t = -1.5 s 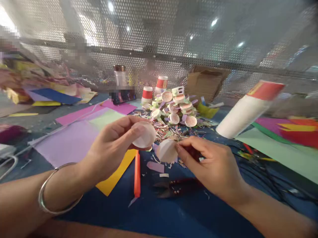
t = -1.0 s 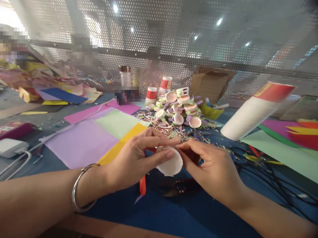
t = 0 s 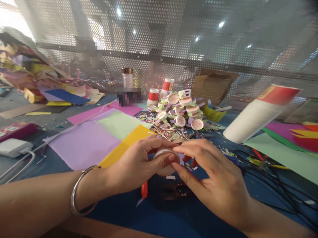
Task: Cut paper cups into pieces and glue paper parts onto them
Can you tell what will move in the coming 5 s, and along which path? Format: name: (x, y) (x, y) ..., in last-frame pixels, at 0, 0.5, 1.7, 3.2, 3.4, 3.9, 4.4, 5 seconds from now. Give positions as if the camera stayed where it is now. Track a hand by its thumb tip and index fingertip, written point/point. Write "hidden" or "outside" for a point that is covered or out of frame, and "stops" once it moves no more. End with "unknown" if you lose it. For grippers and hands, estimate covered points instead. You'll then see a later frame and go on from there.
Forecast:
white paper cup bottom: (165, 162) (170, 162) (166, 155) (167, 163) (165, 163) (165, 166) (165, 163) (162, 146)
white paper cup bottom: (166, 151) (175, 160) (171, 152) hidden (170, 161) (169, 164) (169, 160) hidden
left hand: (179, 157)/(180, 152) (179, 171)/(186, 148) (172, 142)/(175, 156) (178, 149)/(171, 160) (174, 143)/(173, 164) (176, 146)/(177, 170) (172, 144)/(177, 164) (169, 157)/(172, 135)
right hand: (178, 162)/(174, 152) (186, 156)/(180, 155) (177, 166)/(174, 165) (176, 173)/(172, 180) (177, 176)/(172, 183) (175, 184)/(172, 190) (178, 177)/(170, 179) (186, 184)/(184, 184)

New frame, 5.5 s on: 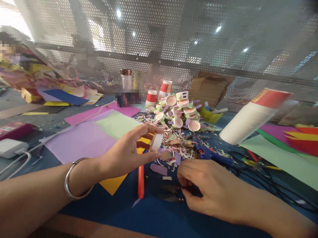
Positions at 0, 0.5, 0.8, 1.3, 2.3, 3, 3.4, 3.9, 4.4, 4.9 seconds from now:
white paper cup bottom: (156, 143) (155, 141) (155, 142) (154, 141) (156, 141) (157, 142) (157, 147) (156, 148) stops
black thread snips: (179, 194) (180, 206) (180, 203) (187, 184) (177, 162) (177, 154) (175, 157) (174, 155) stops
left hand: (167, 154)/(164, 135) (166, 154)/(163, 133) (165, 154)/(162, 133) (162, 150)/(162, 131) (164, 151)/(165, 134) (167, 158)/(163, 132) (156, 158)/(169, 138) (157, 160)/(168, 138) (160, 166)/(171, 141) (154, 157)/(169, 142)
right hand: (189, 189)/(188, 192) (188, 203)/(188, 203) (190, 197)/(189, 199) (180, 182)/(184, 189) (172, 161)/(172, 165) (181, 151)/(179, 171) (178, 153)/(177, 176) (176, 152)/(180, 174) (176, 155)/(186, 177) (174, 154)/(184, 175)

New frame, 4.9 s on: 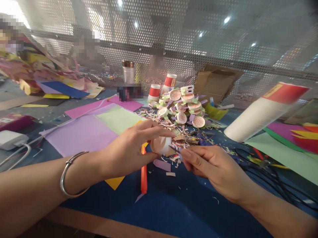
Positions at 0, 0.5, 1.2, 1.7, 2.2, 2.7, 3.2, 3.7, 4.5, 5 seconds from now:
white paper cup bottom: (160, 145) (158, 148) (161, 143) (160, 144) (159, 142) (165, 168) (161, 163) (163, 176) (165, 173) (166, 182)
black thread snips: (178, 151) (178, 153) (176, 156) (175, 155) (179, 156) (186, 158) (185, 160) stops
left hand: (158, 153)/(175, 137) (158, 157)/(171, 139) (169, 159)/(169, 136) (171, 159)/(168, 136) (166, 154)/(169, 131) (180, 162)/(173, 176) (172, 169)/(167, 170) (178, 178)/(170, 180) (182, 172)/(173, 175) (182, 187)/(174, 185)
right hand: (180, 150)/(189, 172) (180, 152)/(194, 174) (178, 157)/(192, 177) (178, 156)/(191, 177) (181, 155)/(200, 174) (173, 162)/(176, 164) (172, 163)/(175, 171) (172, 169)/(182, 176) (172, 167)/(179, 172) (178, 172)/(185, 182)

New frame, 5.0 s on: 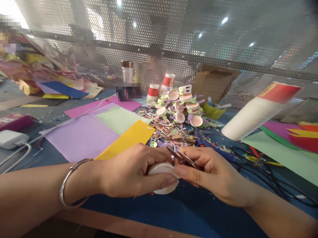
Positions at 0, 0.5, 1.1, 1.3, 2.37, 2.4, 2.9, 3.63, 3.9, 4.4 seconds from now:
white paper cup bottom: (163, 178) (162, 155) (166, 162) (165, 162) (158, 162) (158, 162) (155, 179) (158, 155) stops
black thread snips: (182, 158) (184, 149) (188, 156) (188, 156) (182, 147) (182, 146) (179, 165) (189, 147) (185, 151) (184, 155)
left hand: (178, 183)/(170, 181) (175, 152)/(169, 155) (177, 162)/(168, 164) (176, 161)/(165, 165) (173, 160)/(166, 167) (173, 161)/(166, 167) (168, 182)/(161, 185) (171, 155)/(165, 157) (166, 158)/(163, 157) (169, 164)/(169, 160)
right hand: (174, 168)/(181, 178) (175, 152)/(176, 157) (178, 159)/(188, 169) (178, 161)/(193, 172) (181, 152)/(187, 164) (182, 150)/(188, 162) (165, 181)/(173, 177) (178, 150)/(182, 156) (173, 153)/(174, 156) (170, 159)/(175, 164)

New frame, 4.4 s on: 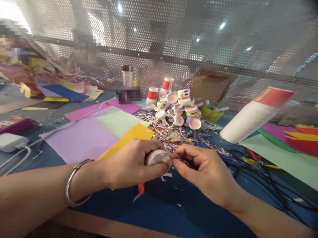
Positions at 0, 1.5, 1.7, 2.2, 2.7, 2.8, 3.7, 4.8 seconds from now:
white paper cup bottom: (158, 160) (162, 161) (164, 172) (166, 167) (161, 147) (160, 145) (158, 144) (157, 146)
black thread snips: (182, 159) (185, 151) (183, 157) (186, 154) (183, 147) (182, 148) (176, 154) (176, 155)
left hand: (168, 167)/(169, 163) (175, 161)/(176, 161) (180, 165)/(172, 187) (177, 182)/(178, 160) (164, 167)/(163, 139) (162, 162)/(164, 136) (150, 152)/(167, 135) (152, 154)/(166, 136)
right hand: (169, 163)/(174, 168) (175, 154)/(175, 155) (170, 162)/(168, 155) (171, 156)/(174, 160) (179, 154)/(177, 151) (180, 152)/(177, 153) (172, 157)/(172, 162) (171, 157)/(177, 167)

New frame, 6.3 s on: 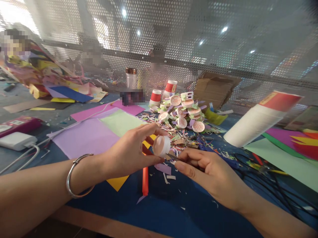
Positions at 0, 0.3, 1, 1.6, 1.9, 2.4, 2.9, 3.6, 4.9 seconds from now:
white paper cup bottom: (161, 146) (161, 147) (169, 159) (166, 172) (168, 177) (168, 179) (167, 164) (167, 160) (167, 163)
black thread snips: (177, 159) (177, 160) (187, 156) (185, 160) (191, 160) (190, 158) (196, 151) (188, 164) (185, 163)
left hand: (163, 160)/(166, 139) (164, 161)/(166, 141) (178, 172)/(175, 171) (176, 165)/(166, 177) (179, 169)/(167, 182) (178, 177)/(165, 186) (174, 163)/(169, 170) (171, 163)/(161, 171) (171, 167)/(157, 172)
right hand: (174, 162)/(178, 172) (174, 163)/(177, 173) (174, 160)/(176, 156) (173, 160)/(176, 167) (174, 163)/(180, 172) (173, 168)/(182, 174) (186, 160)/(186, 161) (179, 169)/(181, 170) (182, 165)/(192, 180)

